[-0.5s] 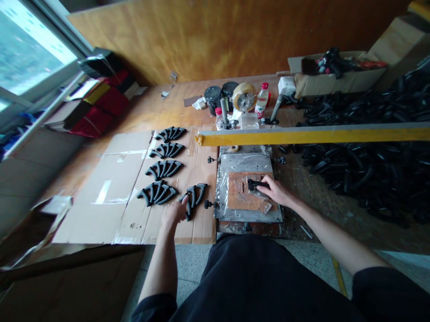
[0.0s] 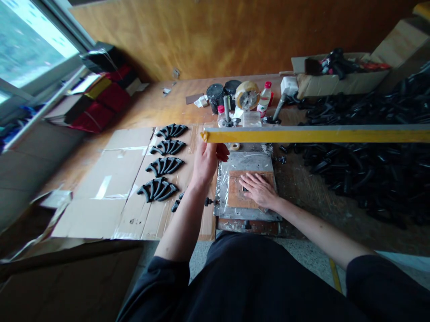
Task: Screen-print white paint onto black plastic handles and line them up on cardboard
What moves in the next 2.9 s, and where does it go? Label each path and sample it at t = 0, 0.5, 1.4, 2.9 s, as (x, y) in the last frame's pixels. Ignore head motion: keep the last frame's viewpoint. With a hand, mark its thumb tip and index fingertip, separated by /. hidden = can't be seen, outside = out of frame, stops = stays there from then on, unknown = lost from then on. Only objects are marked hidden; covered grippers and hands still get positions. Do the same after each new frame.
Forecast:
screen-printing frame with yellow edge: (296, 135) (264, 185) (259, 183) (281, 130)
paint-covered squeegee: (252, 119) (252, 119) (252, 182) (251, 119)
roll of tan packing tape: (247, 96) (249, 85) (250, 90) (247, 95)
left hand: (213, 131)/(228, 142) (224, 182)/(228, 178) (230, 190)/(227, 186) (255, 206)/(255, 208)
right hand: (245, 192)/(239, 181) (288, 158)/(284, 159) (259, 184)/(250, 186) (259, 185)/(262, 183)

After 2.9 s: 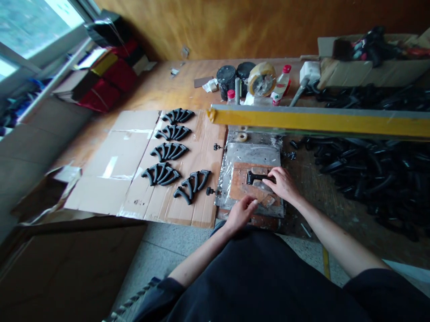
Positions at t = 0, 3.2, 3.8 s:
clear plastic bottle with red cap: (231, 98) (214, 186) (254, 189)
left hand: (258, 201)/(258, 202) (220, 186)/(220, 175) (241, 203)/(240, 187)
right hand: (264, 180)/(267, 178) (285, 164)/(281, 164) (282, 178)/(272, 180)

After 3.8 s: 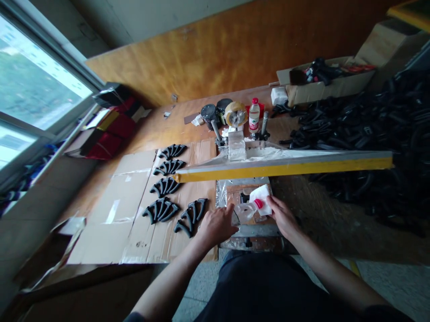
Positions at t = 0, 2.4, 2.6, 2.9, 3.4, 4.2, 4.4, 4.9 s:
clear plastic bottle with red cap: (241, 214) (215, 139) stops
white wiping tissue: (261, 199) hidden hidden (237, 199) (220, 202) stops
left hand: (234, 228)/(232, 212) (206, 200)/(206, 198) (195, 227)/(195, 226) (187, 230)/(185, 233) (185, 227)/(183, 229) (190, 226)/(182, 226) (190, 225)/(181, 226) (188, 221)/(180, 222)

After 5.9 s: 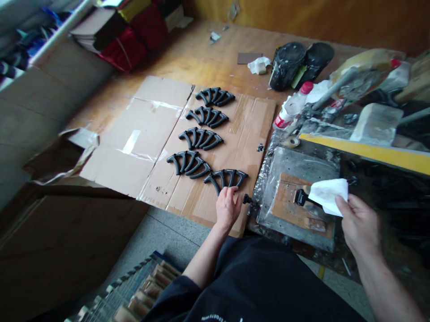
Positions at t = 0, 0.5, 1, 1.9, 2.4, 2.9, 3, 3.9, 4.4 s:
black plastic handle: (308, 199) (308, 199) (314, 201) (278, 209) (280, 209) (280, 206) (283, 207) (417, 256) (417, 256)
white wiping tissue: (329, 195) (345, 201) (368, 213) (280, 198) (276, 198) (343, 209) (366, 214) (363, 220) (332, 206)
roll of tan packing tape: (363, 73) (363, 73) (363, 73) (363, 73) (363, 73) (363, 73) (363, 73) (363, 73) (389, 74)
left hand: (240, 195)/(238, 191) (319, 226)/(317, 223) (339, 214)/(334, 212) (281, 218)/(280, 211) (282, 217)/(283, 212) (280, 217)/(280, 211) (286, 218)/(284, 212) (368, 183)/(347, 164) unknown
right hand: (334, 198)/(331, 199) (358, 209)/(346, 204) (387, 224)/(370, 221) (292, 206)/(279, 199) (296, 211)/(281, 202) (363, 217)/(347, 208) (385, 219)/(371, 210) (385, 225)/(370, 217) (356, 209)/(349, 199)

